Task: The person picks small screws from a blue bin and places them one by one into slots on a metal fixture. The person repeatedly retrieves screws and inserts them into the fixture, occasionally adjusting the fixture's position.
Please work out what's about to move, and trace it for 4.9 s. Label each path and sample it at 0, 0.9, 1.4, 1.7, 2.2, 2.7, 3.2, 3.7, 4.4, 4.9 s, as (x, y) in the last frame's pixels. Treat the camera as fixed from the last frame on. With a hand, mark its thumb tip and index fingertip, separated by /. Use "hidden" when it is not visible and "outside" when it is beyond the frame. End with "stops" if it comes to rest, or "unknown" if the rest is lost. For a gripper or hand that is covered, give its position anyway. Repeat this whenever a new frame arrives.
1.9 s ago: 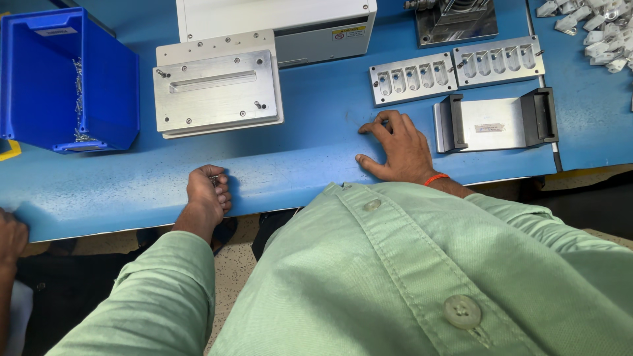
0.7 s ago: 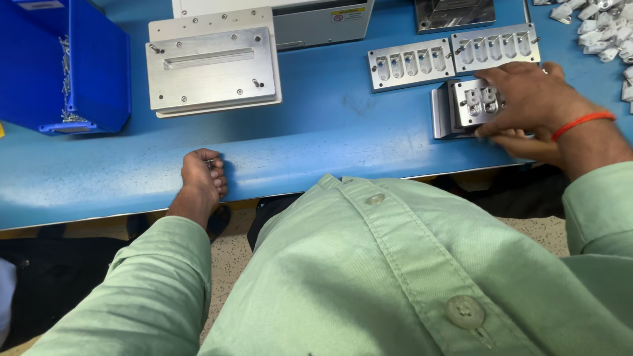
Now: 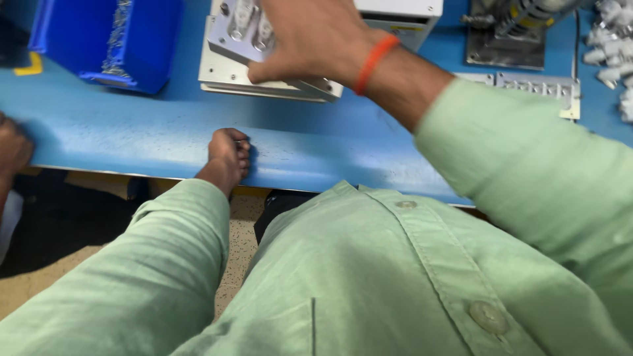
empty five-slot metal fixture: (465, 83) (465, 83) (465, 83) (465, 83) (460, 91) (548, 100) (552, 84) stops
bunch of small screws: (240, 143) hidden hidden (243, 146) (249, 149) (245, 149) (245, 160) hidden hidden hidden
left hand: (238, 135)/(239, 143) (241, 133)/(242, 141) (246, 138)/(247, 146) (242, 138)/(243, 146) (246, 140)/(247, 149) (247, 140)/(249, 148) (247, 147)/(251, 158) (231, 273)/(237, 280) (233, 250)/(242, 262) (217, 239)/(234, 248)
right hand: (259, 75)/(262, 13) (316, 90)/(322, 19) unknown

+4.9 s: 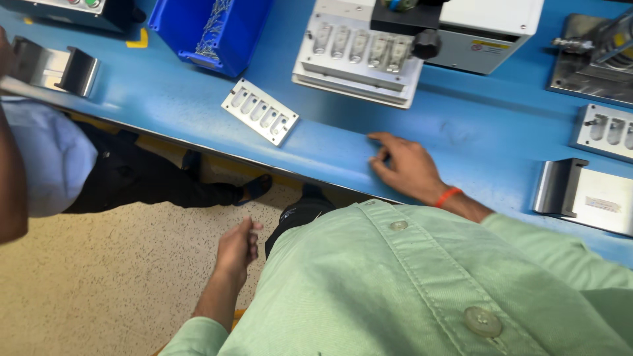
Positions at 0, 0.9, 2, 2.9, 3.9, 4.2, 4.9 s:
empty five-slot metal fixture: (259, 112) (391, 115) hidden (510, 101) stops
bunch of small screws: hidden (276, 120) (332, 88) (355, 108) (402, 122) (419, 116) (393, 78)
small silver screw: hidden hidden hidden hidden hidden (413, 93) (512, 29)
left hand: (247, 219)/(261, 231) (282, 103)/(301, 107) (323, 85)/(336, 94) (351, 94)/(373, 94) (398, 115)/(410, 105) (424, 106)/(438, 97) (392, 58)/(412, 46)
right hand: (375, 165)/(370, 138) (426, 147)/(445, 118) (317, 85)/(322, 71) (472, 37)/(477, 27) (465, 75)/(467, 60) (440, 98)/(440, 86) (526, 42)/(536, 34)

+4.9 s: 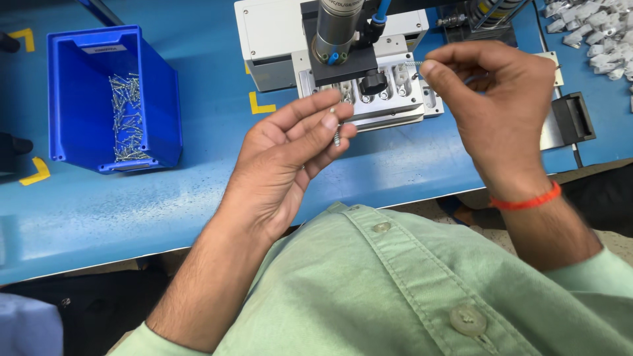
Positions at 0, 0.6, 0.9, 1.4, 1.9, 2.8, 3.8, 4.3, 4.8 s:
bunch of small screws: (335, 131) (283, 154) (283, 155) (284, 152) (276, 153) (249, 149) (265, 134) (259, 165) (249, 137)
small silver screw: (411, 63) (381, 72) (380, 69) (420, 48) (374, 58) (297, 94) hidden hidden hidden
left hand: (331, 118)/(338, 97) (276, 141)/(283, 125) (275, 141)/(282, 125) (274, 143)/(282, 127) (266, 149)/(273, 130) (238, 148)/(247, 133) (254, 132)/(264, 116) (258, 123)/(271, 110) (250, 140)/(257, 129)
right hand: (426, 71)/(430, 62) (386, 76)/(382, 68) (384, 63)/(389, 56) (436, 49)/(436, 49) (385, 58)/(387, 50) (302, 97)/(304, 89) (278, 118)/(277, 97) (283, 100)/(284, 90) (288, 97)/(291, 82)

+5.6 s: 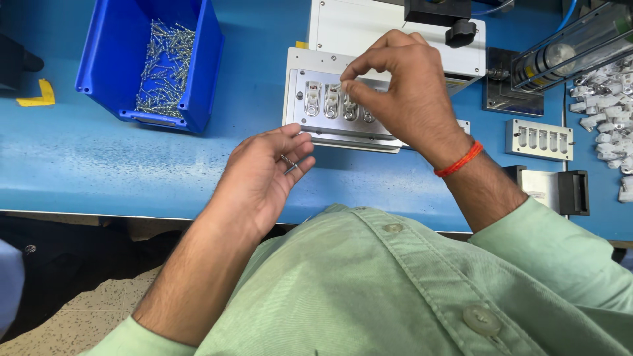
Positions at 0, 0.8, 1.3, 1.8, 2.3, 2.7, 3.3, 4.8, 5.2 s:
metal fixture loaded with white parts: (349, 103) (349, 103) (349, 103) (349, 103) (345, 83) (173, 24) hidden hidden hidden
bunch of small screws: (290, 164) (307, 124) hidden hidden hidden hidden hidden hidden hidden
left hand: (293, 136)/(302, 127) (315, 123)/(294, 20) (270, 124)/(209, 65) (271, 148)/(230, 106) (222, 192)/(227, 185) (176, 270)/(182, 265) (179, 265)/(185, 262) (154, 52)/(160, 46) (142, 39)/(150, 33)
right hand: (347, 88)/(350, 79) (317, 127)/(318, 113) (325, 83)/(329, 77) (320, 83)/(323, 75) (335, 126)/(321, 50) (172, 72)/(186, 25) unknown

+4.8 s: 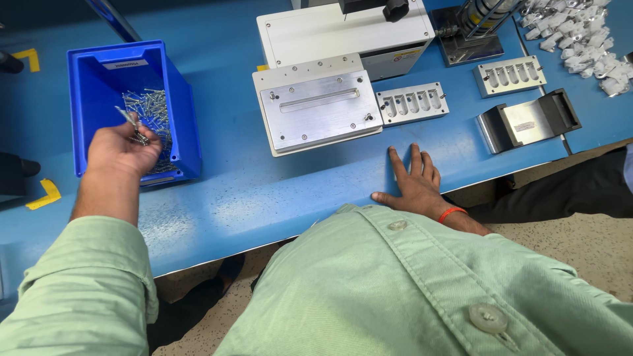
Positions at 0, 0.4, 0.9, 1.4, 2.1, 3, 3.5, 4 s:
empty five-slot metal fixture: (411, 103) (411, 103) (411, 103) (411, 103) (412, 104) (475, 86) (503, 90) (503, 90)
metal fixture loaded with white parts: hidden hidden hidden hidden hidden hidden (558, 109) (540, 110)
bunch of small screws: (136, 129) (129, 125) (129, 125) (134, 121) (172, 148) (297, 188) (311, 173) (301, 192)
left hand: (130, 126)/(134, 118) (115, 118)/(120, 111) (107, 108)/(125, 102) (117, 105)/(138, 95) (169, 134)/(165, 124) (299, 183)/(301, 168) (314, 170)/(321, 161) (299, 184)/(308, 173)
right hand: (374, 199)/(391, 153) (374, 198)/(391, 152) (374, 199)/(391, 153) (373, 199)/(390, 152) (382, 151)/(397, 114) (415, 128)/(421, 100) (478, 132)/(484, 113) (527, 139)/(519, 93)

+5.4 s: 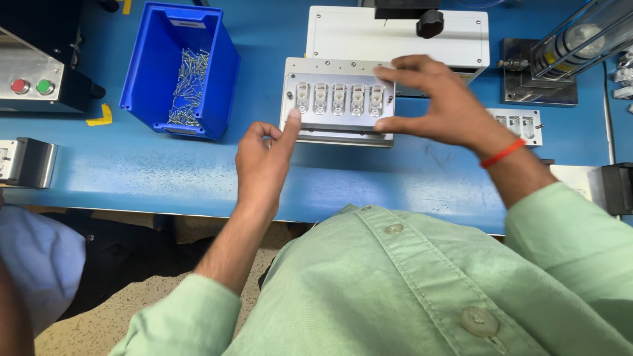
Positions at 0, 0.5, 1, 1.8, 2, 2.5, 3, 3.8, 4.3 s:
empty five-slot metal fixture: (506, 127) (506, 127) (506, 127) (581, 123) (588, 116) stops
metal fixture loaded with white parts: (339, 100) (359, 96) stops
bunch of small screws: hidden hidden (276, 203) (331, 156) (342, 143) (373, 142) (372, 138) (355, 127) (376, 138)
left hand: (296, 119)/(282, 143) (280, 156)/(272, 174) (274, 185)/(279, 181) (334, 149)/(345, 135) (343, 135)/(358, 120) (375, 137)/(391, 121) (379, 139)/(391, 123) (365, 132)/(371, 119) (381, 143)/(391, 135)
right hand: (382, 136)/(381, 69) outside unknown

